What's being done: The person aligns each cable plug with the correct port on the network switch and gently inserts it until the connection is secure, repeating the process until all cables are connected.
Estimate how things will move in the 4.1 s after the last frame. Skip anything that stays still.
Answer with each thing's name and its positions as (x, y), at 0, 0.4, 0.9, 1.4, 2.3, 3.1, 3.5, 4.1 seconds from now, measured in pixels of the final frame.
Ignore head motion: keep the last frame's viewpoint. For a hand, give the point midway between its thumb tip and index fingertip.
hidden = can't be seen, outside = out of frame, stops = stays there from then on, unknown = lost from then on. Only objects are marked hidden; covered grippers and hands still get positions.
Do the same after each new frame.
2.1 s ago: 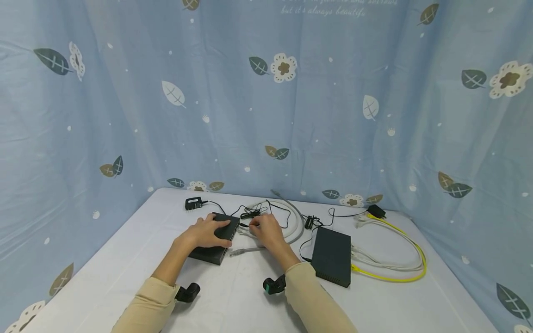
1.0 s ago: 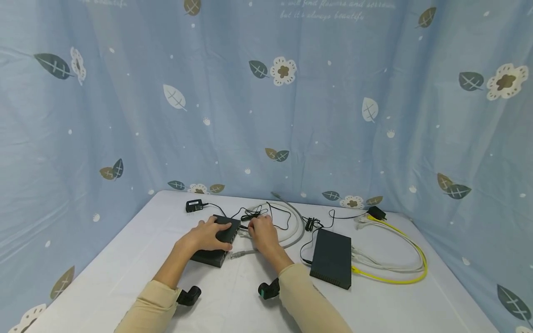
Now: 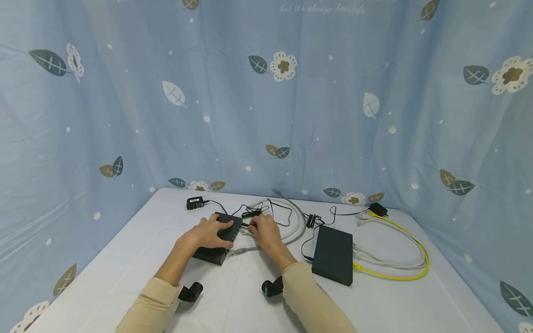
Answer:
right hand: (246, 229) (246, 229) (246, 229) (245, 228) (253, 226) (258, 237) stops

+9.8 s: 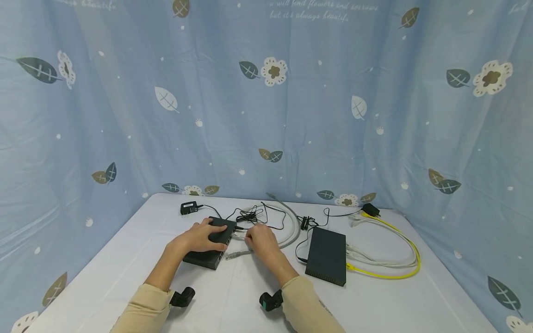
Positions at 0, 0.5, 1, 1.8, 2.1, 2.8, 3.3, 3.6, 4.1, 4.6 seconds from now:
right hand: (243, 240) (239, 239) (239, 240) (238, 240) (238, 239) (238, 241) (237, 242) (237, 243) (235, 248) (237, 252)

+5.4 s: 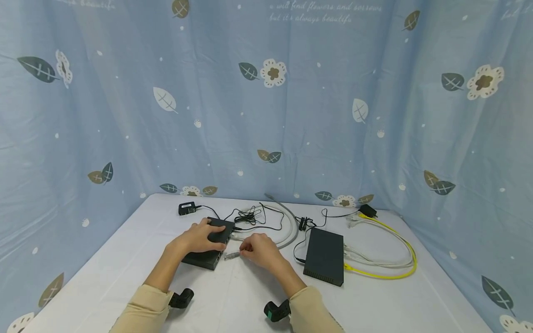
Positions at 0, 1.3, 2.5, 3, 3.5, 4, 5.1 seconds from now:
right hand: (237, 254) (241, 251) (243, 245) (243, 245) (243, 246) (241, 249) (240, 249)

